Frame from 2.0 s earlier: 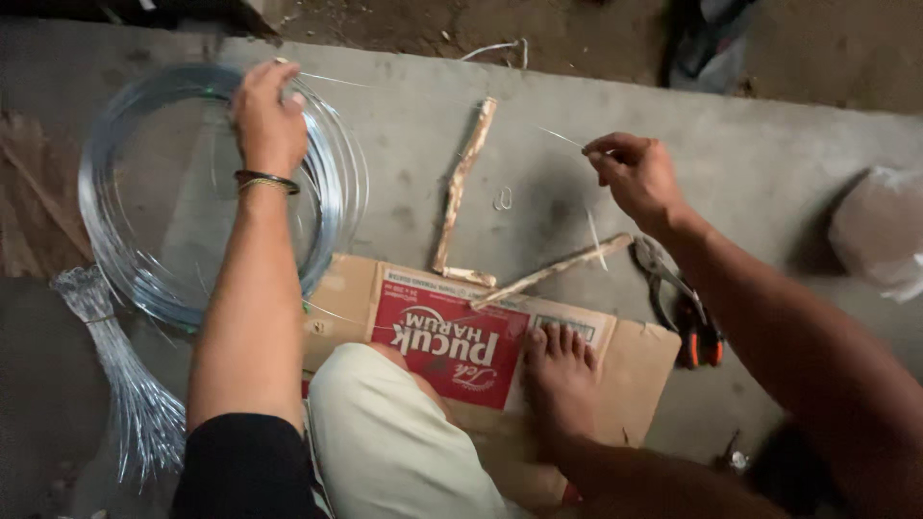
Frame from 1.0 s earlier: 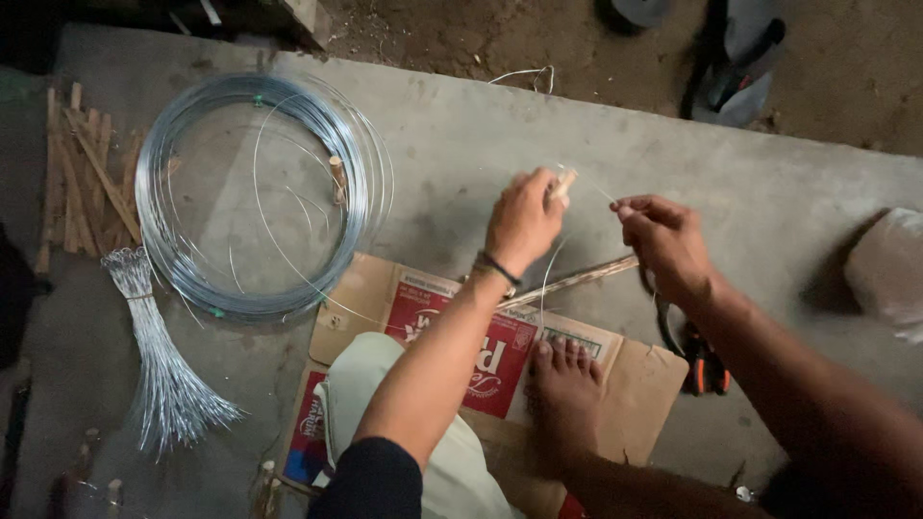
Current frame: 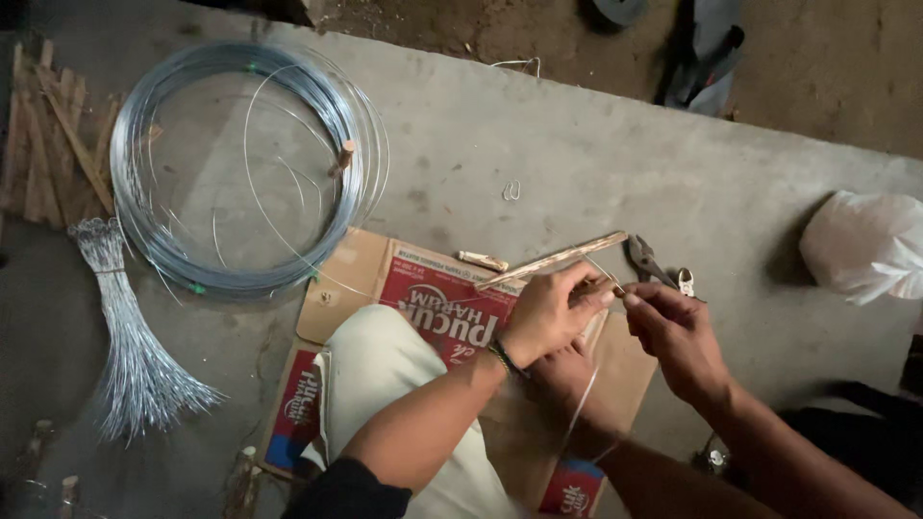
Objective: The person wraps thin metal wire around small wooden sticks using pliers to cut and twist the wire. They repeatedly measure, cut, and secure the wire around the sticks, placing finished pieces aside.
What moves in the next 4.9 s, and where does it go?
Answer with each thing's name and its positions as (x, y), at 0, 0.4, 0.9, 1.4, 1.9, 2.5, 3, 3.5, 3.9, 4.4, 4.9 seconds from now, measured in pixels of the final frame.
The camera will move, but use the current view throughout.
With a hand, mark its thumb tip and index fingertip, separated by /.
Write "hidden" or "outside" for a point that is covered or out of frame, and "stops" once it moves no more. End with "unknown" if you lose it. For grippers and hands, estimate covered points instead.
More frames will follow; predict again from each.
long crooked wooden stick: (555, 317) (550, 327) (546, 320) (525, 328) (507, 318) (536, 285) (522, 298) (511, 307) (511, 291) (515, 291) (524, 297)
short wooden peg with wire: hidden hidden hidden hidden (1, 491) (1, 491) (1, 491) (27, 503) outside outside outside
left hand: (611, 296)/(599, 282) (612, 301)/(595, 297) (607, 299)/(598, 288) (621, 301)/(602, 296) (554, 299)/(543, 272) outside outside (17, 508)/outside outside outside outside
right hand: (631, 301)/(621, 298) (625, 306)/(618, 310) (625, 302)/(616, 305) (630, 312)/(622, 312) (613, 300)/(605, 289) (509, 353)/(521, 335) (487, 345)/(505, 322) (481, 343)/(498, 325) (488, 348)/(503, 335) (493, 359)/(507, 348) (488, 384)/(496, 370)

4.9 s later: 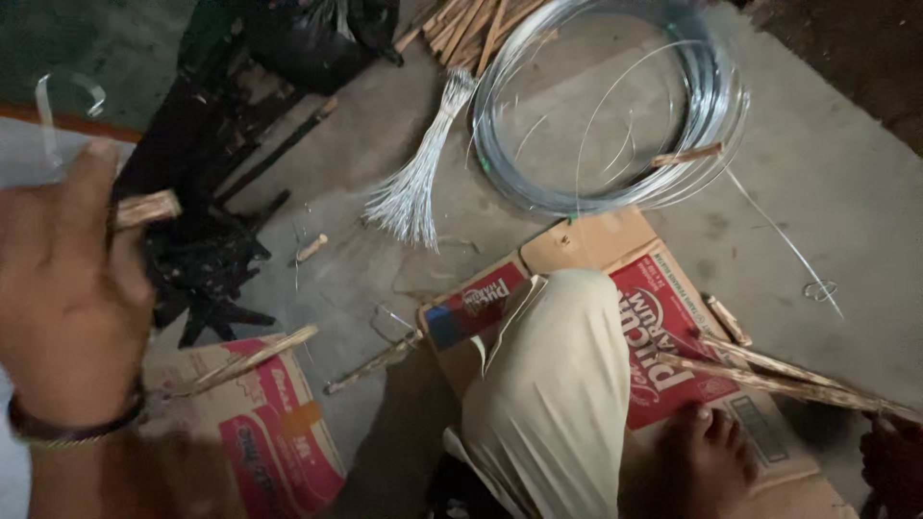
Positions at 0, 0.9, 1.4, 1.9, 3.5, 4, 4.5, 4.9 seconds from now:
long crooked wooden stick: (786, 386) (802, 379) (830, 387) (845, 381) outside (776, 433) (764, 429) (766, 432)
curved piece of thin wire: hidden (914, 452) (921, 488) (916, 433) outside outside outside outside
short wooden peg with wire: (688, 154) (688, 154) (688, 154) (719, 138) hidden (714, 62) (642, 168) (640, 191)
short wooden peg with wire: (141, 211) (758, 107) (682, 196) hidden (713, 203) (713, 203) (713, 203) hidden
long wooden stick with wire: (248, 362) outside (837, 412) (909, 404) stops
left hand: (111, 237)/(99, 176) (717, 141)/(724, 59) (663, 203)/(670, 190) (760, 144)/(770, 130) unknown
right hand: (684, 422)/(699, 418) outside/(922, 412) outside outside outside outside/(903, 447) (892, 435)/(874, 429) (891, 435)/(869, 417)

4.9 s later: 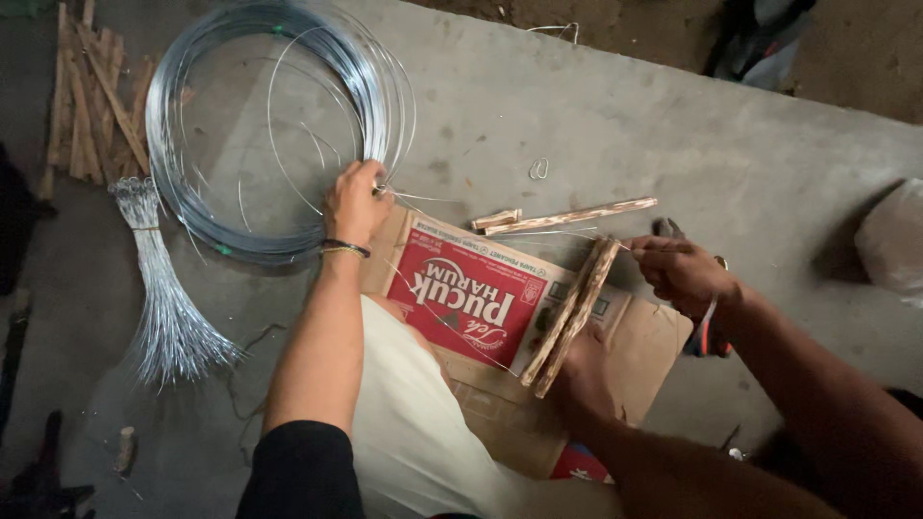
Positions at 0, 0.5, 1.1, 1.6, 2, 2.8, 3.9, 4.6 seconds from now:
curved piece of thin wire: (707, 320) (710, 329) (697, 337) (700, 342) (706, 345) (707, 344) (688, 332) (693, 321)
short wooden peg with wire: (376, 186) (362, 185) (363, 181) (357, 182) (351, 182) (363, 179) (358, 186) (360, 204)
left hand: (386, 192)/(380, 174) (376, 184)/(367, 170) (372, 183)/(354, 160) (376, 194)/(352, 182) (370, 187)/(358, 178) (367, 181)/(361, 172) (371, 192)/(348, 186) (365, 205)/(353, 200)
right hand: (641, 258)/(624, 254) (634, 274)/(618, 270) (640, 285)/(618, 272) (642, 283)/(621, 269) stops

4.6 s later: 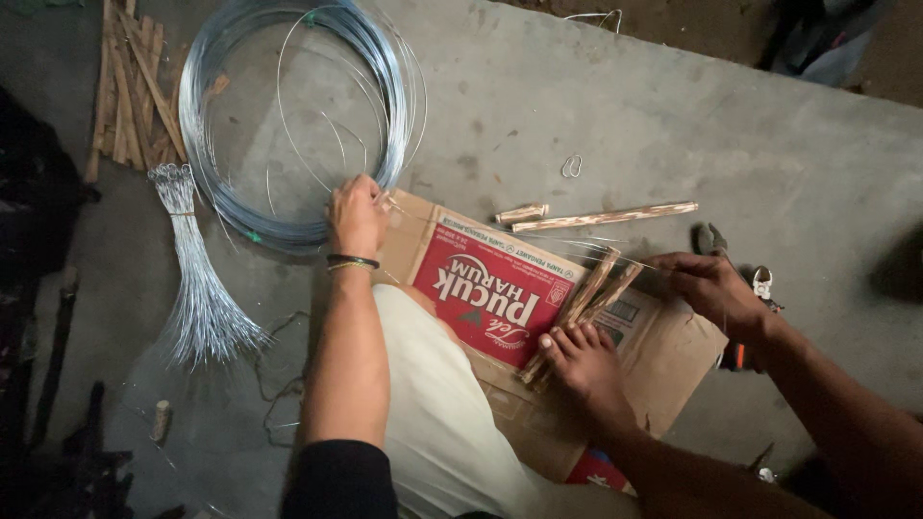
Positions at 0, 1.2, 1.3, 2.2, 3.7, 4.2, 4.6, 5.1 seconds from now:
long crooked wooden stick: (591, 317) (590, 315) (591, 314) (588, 320) (568, 311) (570, 310) stops
curved piece of thin wire: (723, 324) (708, 326) (708, 324) (687, 320) (641, 277) (631, 301) (632, 298) (631, 288)
short wooden peg with wire: (381, 199) (374, 176) stops
left hand: (385, 200)/(375, 195) (383, 176)/(373, 174) (381, 175)/(371, 174) (385, 177)/(372, 176) (381, 177)/(368, 174) stops
right hand: (673, 280)/(649, 268) (667, 279)/(645, 270) (664, 281)/(642, 271) (624, 289)/(618, 291) (616, 273)/(617, 268) (671, 257)/(660, 256) (660, 262)/(654, 257) (659, 257)/(653, 250)

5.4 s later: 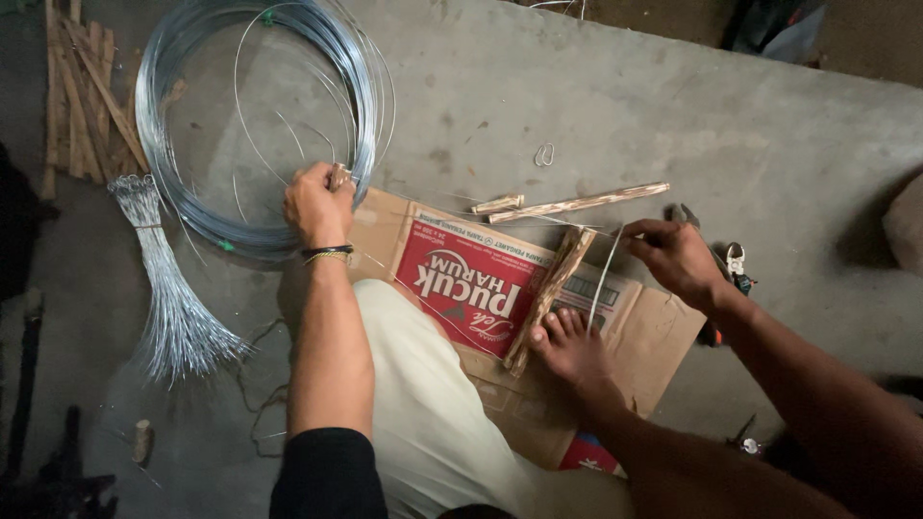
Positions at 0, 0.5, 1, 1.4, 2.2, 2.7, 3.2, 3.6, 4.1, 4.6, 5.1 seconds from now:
curved piece of thin wire: (601, 281) (595, 288) (564, 294) (564, 294) (564, 294) (564, 294) (564, 294) (564, 294) (553, 274) (537, 256) (534, 266)
right hand: (625, 245)/(619, 237) (623, 247)/(620, 239) (622, 245)/(620, 239) (620, 247)/(618, 242) (623, 248)/(619, 242) (622, 245)/(619, 236) (612, 239)/(609, 232) (611, 242)/(609, 235) (607, 234)/(605, 227) (572, 223)/(565, 219) (575, 232)/(569, 225)

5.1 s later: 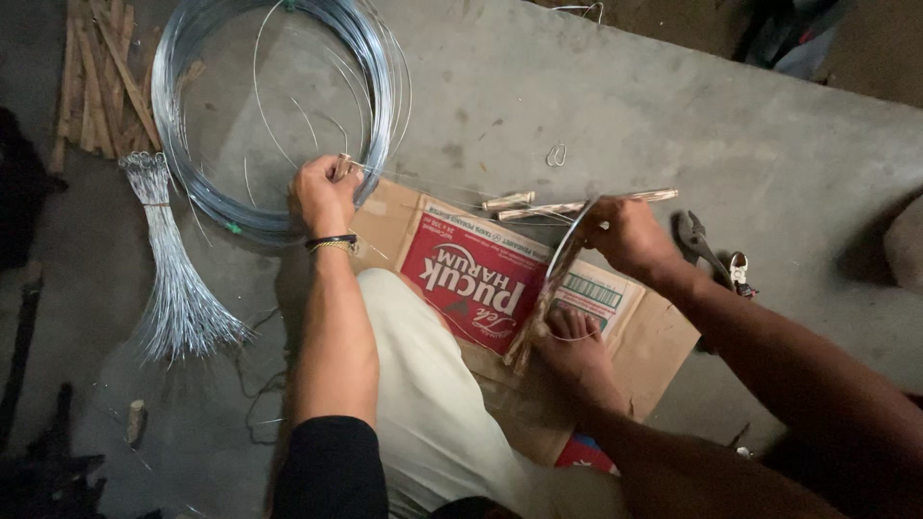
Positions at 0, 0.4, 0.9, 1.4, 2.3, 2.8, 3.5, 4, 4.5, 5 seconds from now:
long crooked wooden stick: (548, 293) (545, 302) (549, 304) (546, 306) (550, 307) (548, 306) (548, 307) (518, 300) (528, 337) (511, 273)
curved piece of thin wire: (555, 262) (551, 278) (557, 282) (569, 309) (512, 255) (502, 253) (485, 250) (495, 243) (522, 308) hidden
short wooden peg with wire: (342, 167) (344, 169) (346, 169) (346, 170) (345, 168) (347, 168) (349, 171) (354, 142) (316, 103) (728, 145)
left hand: (360, 175)/(347, 165) (361, 177)/(346, 163) (364, 174)/(350, 162) (364, 178)/(349, 164) (365, 177)/(349, 165) (366, 177)/(351, 165) (367, 177)/(352, 163) (373, 151)/(356, 127) (351, 118)/(301, 67) (525, 255)/(518, 238)
right hand: (587, 234)/(582, 227) (588, 236)/(582, 235) (591, 237)/(584, 232) (597, 248)/(588, 242) (601, 243)/(600, 236) (580, 228)/(583, 226) (582, 234)/(588, 229) (592, 233)/(593, 233) (623, 254)/(619, 255) (613, 247)/(616, 251)

